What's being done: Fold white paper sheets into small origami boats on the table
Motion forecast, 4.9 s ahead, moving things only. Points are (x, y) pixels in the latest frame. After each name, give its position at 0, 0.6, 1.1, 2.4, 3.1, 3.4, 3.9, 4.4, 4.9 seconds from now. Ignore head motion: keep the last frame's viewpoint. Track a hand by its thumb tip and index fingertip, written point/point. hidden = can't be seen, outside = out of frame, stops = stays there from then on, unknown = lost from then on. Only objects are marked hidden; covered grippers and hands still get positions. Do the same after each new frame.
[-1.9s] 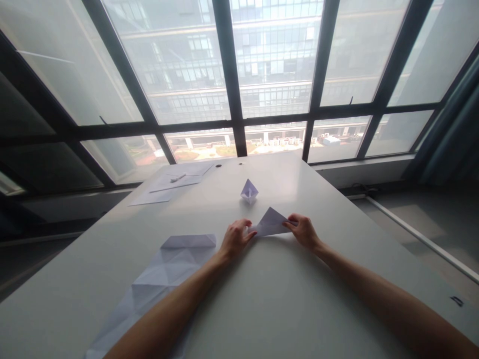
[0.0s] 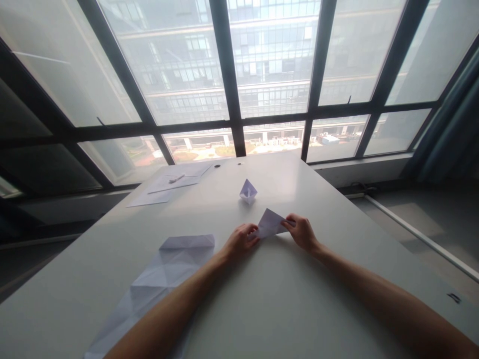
left hand: (258, 239)/(259, 233) (254, 235)/(257, 224) (252, 232)/(255, 221) (254, 230)/(254, 222) (253, 238)/(260, 229) (248, 227)/(255, 220) (267, 251)/(275, 240) stops

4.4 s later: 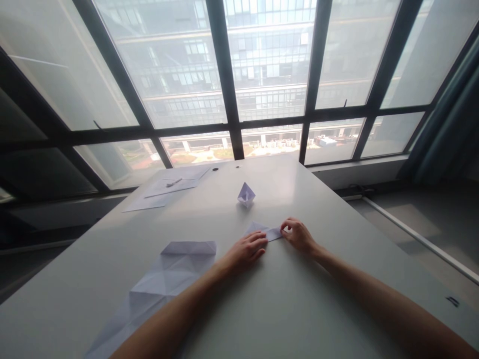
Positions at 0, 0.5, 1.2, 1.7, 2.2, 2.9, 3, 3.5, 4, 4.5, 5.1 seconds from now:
left hand: (263, 251)/(271, 243) (264, 251)/(272, 243) (264, 251)/(273, 242) (264, 252)/(272, 245) (264, 252)/(270, 248) (265, 252)/(273, 244) (265, 252)/(272, 243) (263, 251)/(272, 241) (254, 239)/(256, 227) (253, 237)/(257, 223) (250, 232)/(252, 218)
right hand: (282, 231)/(280, 232) (281, 232)/(279, 234) (282, 236)/(276, 230) (282, 233)/(275, 222) (281, 240)/(271, 224) (281, 233)/(280, 232) (280, 235)/(279, 229) (280, 238)/(280, 232) (280, 237)/(277, 224) (283, 229)/(277, 223) (282, 224)/(281, 217)

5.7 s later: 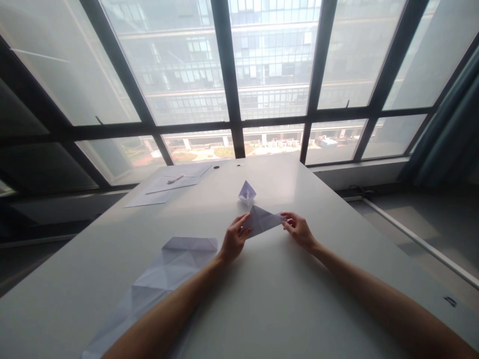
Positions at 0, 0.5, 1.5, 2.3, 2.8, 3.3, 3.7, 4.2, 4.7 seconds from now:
white paper folded into a triangle: (260, 221) (262, 222) (264, 220) (270, 228) (271, 230) (267, 235) stops
left hand: (251, 228)/(252, 214) (251, 229)/(253, 215) (250, 226)/(248, 219) (255, 236)/(260, 235) (257, 238)/(262, 241) (260, 249)/(271, 237) (264, 254)/(274, 239) (265, 260)/(274, 239) (266, 261)/(274, 238)
right hand: (282, 222)/(280, 215) (281, 222)/(281, 226) (286, 220)/(284, 212) (291, 223)/(288, 223) (291, 223)/(289, 227) (281, 230)/(279, 233) (276, 235)/(270, 218) (272, 240)/(271, 223) (272, 238)/(274, 221)

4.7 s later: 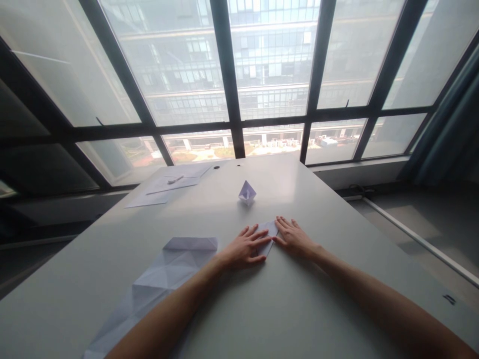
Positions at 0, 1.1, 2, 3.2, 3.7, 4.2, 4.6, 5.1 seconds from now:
left hand: (266, 260)/(274, 238) (267, 262)/(270, 234) (266, 254)/(271, 237) (259, 241)/(262, 233) (260, 240)/(260, 229) (258, 238)/(256, 233) (263, 241)/(256, 235) (262, 244)/(255, 231)

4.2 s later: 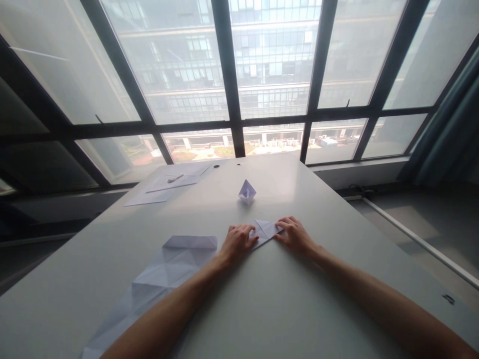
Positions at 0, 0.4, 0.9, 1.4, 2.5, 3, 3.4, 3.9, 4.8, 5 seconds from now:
white paper folded into a triangle: (264, 231) (264, 231) (264, 231) (265, 229) (266, 237) (262, 240) (264, 242) stops
left hand: (258, 237)/(256, 232) (262, 241)/(256, 234) (262, 243)/(255, 230) (260, 237)/(256, 231) (249, 224)/(258, 225) (257, 237)/(260, 231) (263, 247)/(266, 227) (264, 248)/(266, 232) (263, 243)/(265, 245) (262, 243)/(266, 242)
right hand: (276, 235)/(274, 227) (276, 233)/(276, 227) (276, 234)/(274, 224) (280, 229)/(275, 222) (279, 224)/(272, 219) (273, 247)/(264, 248) (270, 246)/(261, 236) (270, 246)/(264, 244) stops

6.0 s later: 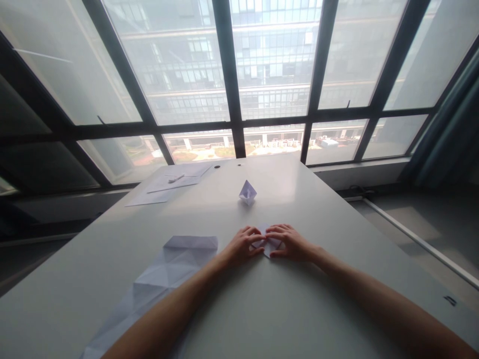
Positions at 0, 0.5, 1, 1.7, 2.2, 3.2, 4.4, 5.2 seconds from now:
left hand: (263, 250)/(268, 240) (264, 248)/(267, 244) (263, 248)/(267, 244) (263, 248)/(267, 244) (265, 250)/(272, 253) (263, 245)/(266, 245) (266, 254)/(264, 248) (264, 246)/(271, 243)
right hand: (271, 257)/(263, 238) (271, 254)/(264, 241) (271, 253)/(264, 240) (272, 253)/(264, 241) (271, 250)/(264, 241) (277, 239)/(264, 238) (277, 239)/(274, 243) (273, 244)/(271, 241)

